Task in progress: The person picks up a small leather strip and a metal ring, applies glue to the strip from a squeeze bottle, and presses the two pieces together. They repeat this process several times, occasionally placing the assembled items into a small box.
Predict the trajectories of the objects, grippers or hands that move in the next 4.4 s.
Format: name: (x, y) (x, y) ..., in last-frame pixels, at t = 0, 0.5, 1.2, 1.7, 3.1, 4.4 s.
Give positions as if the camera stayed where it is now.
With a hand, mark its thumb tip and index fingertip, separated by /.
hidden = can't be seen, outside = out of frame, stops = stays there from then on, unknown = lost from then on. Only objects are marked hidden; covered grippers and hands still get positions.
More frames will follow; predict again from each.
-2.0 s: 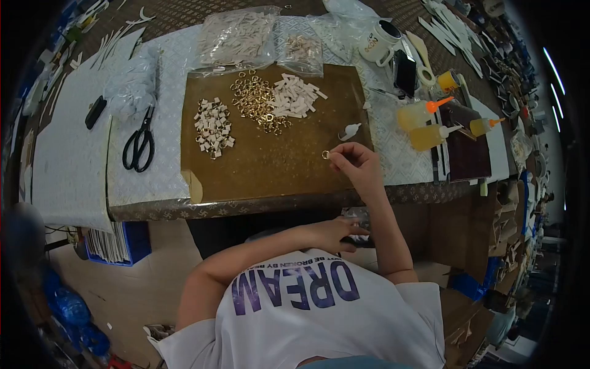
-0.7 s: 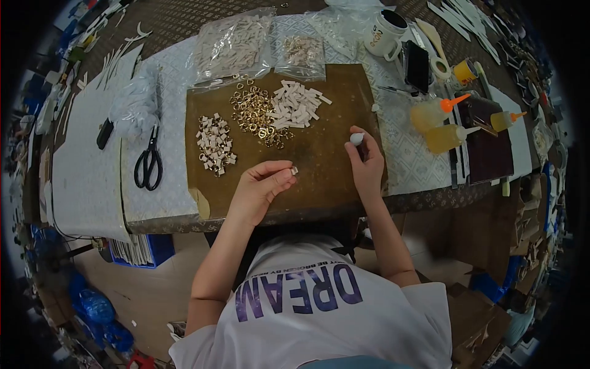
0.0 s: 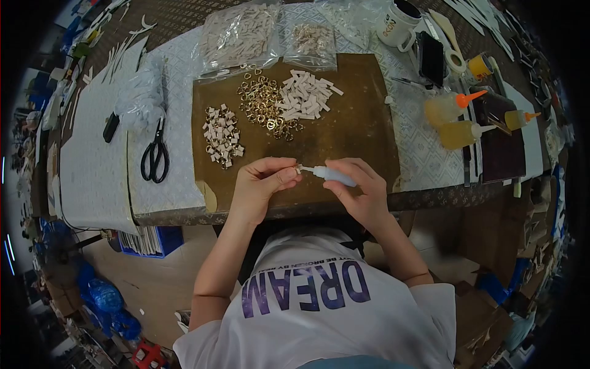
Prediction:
small white glue bottle: (334, 175) (330, 180) (330, 184) (337, 177) (370, 143) (370, 143)
gold ring with white leather strip: (299, 169) (298, 173) (301, 179) (297, 176) (295, 181) hidden
left hand: (290, 171)/(292, 161) (291, 176)/(293, 166) (293, 181)/(296, 172) (286, 178)/(290, 169) (289, 178)/(276, 180) (260, 169)/(247, 180)
right hand: (329, 185)/(331, 164) (327, 190)/(328, 169) (327, 193)/(329, 174) (333, 184)/(333, 170) (371, 150)/(391, 139) (294, 156)/(292, 153)

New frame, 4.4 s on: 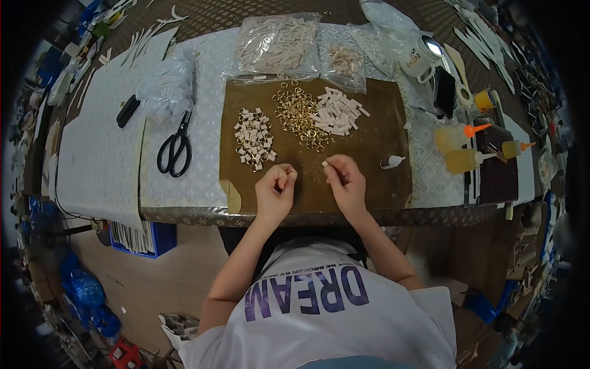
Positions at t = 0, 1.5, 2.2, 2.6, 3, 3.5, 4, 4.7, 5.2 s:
small white glue bottle: (394, 161) (394, 161) (394, 161) (394, 161) (394, 161) (394, 161) (394, 161) (371, 188) (364, 194)
small white leather strip: (325, 164) (329, 163) (330, 166) (327, 184) (332, 192) (336, 194) (334, 184) stops
gold metal ring: hidden hidden (325, 167) (326, 183) (331, 193) (335, 194) (333, 182) stops
left hand: (293, 175)/(281, 184) (307, 148)/(307, 141) (318, 168)/(321, 162) (319, 182)/(327, 174) (325, 193)/(326, 186) (332, 194)/(335, 185) (329, 184)/(330, 176) (327, 183)/(327, 175) (325, 184)/(326, 177)
right hand: (329, 167)/(328, 164) (335, 166)/(331, 160) (339, 170)/(334, 165) (339, 184)/(333, 179) (337, 197)/(336, 191) (341, 196)/(342, 194) (391, 177)/(407, 167) (363, 196)/(372, 177) (357, 201)/(366, 183)

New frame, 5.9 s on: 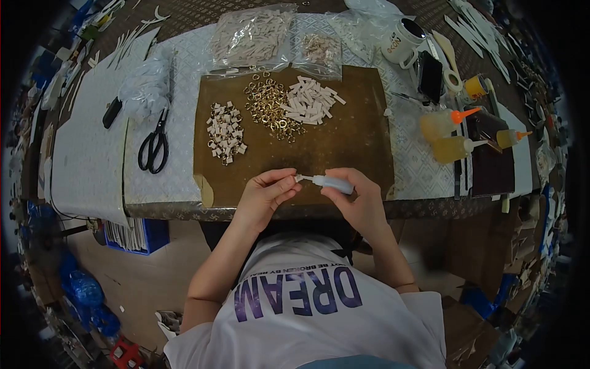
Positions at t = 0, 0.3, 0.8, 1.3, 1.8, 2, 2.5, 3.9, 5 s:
small white glue bottle: (333, 184) (356, 162) (373, 152) stops
left hand: (289, 178)/(293, 172) (291, 178)/(294, 171) (297, 180)/(298, 173) (296, 178)/(289, 175) (275, 163)/(265, 171) (271, 168)/(265, 173) (267, 175)/(261, 177) (275, 169)/(275, 162) (222, 132)/(226, 122)
right hand: (326, 191)/(332, 175) (361, 161)/(352, 153) (366, 154)/(374, 143) (359, 154)/(369, 141) (319, 146)/(320, 139) (298, 120)/(299, 116) (289, 116)/(294, 113) (288, 180)/(286, 171) (300, 159)/(296, 156)

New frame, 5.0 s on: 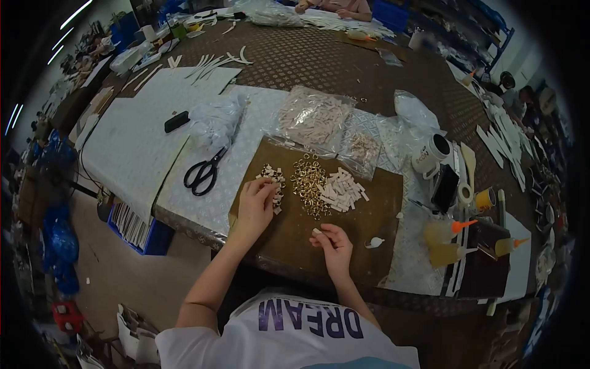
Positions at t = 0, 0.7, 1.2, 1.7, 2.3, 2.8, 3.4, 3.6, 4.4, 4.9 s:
small white glue bottle: (375, 243) (375, 243) (375, 243) (375, 243) (375, 243) (375, 243) (375, 243) (375, 243) (376, 244) (347, 257)
small white leather strip: (317, 232) (325, 227) (304, 246) (302, 248) (309, 254) (313, 255) (327, 255) (335, 259) (324, 242) (323, 242)
gold metal ring: hidden hidden hidden (297, 246) (308, 252) (313, 254) (328, 254) (335, 257) (323, 241) (323, 240)
left hand: (271, 192)/(277, 185) (311, 220)/(314, 218) (292, 241)/(304, 238) (291, 247)/(299, 242) (302, 251)/(310, 247) (309, 254)/(312, 248) (323, 255)/(326, 248) (330, 257)/(333, 251) (317, 240)/(321, 235) (317, 240)/(320, 235)
right hand: (320, 234)/(318, 231) (330, 231)/(328, 228) (310, 248)/(309, 243) (308, 251)/(311, 247) (316, 254)/(316, 251) (315, 260)/(317, 258) (333, 261)/(336, 260) (341, 265)/(343, 263) (366, 247)/(381, 236) (341, 265)/(350, 248)

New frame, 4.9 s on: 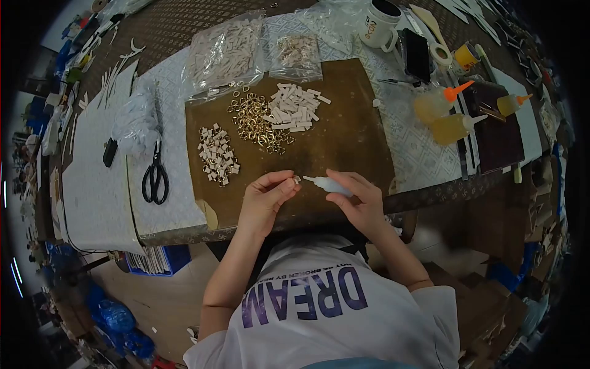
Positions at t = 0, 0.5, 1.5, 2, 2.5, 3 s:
small white glue bottle: (332, 185) (328, 188) (328, 188) (325, 191) (333, 181) (363, 152)
right hand: (330, 197)/(331, 173) (326, 197)/(325, 175) (326, 196)/(325, 176) (324, 200)/(322, 180) (331, 190)/(329, 171) (358, 161)/(363, 141)

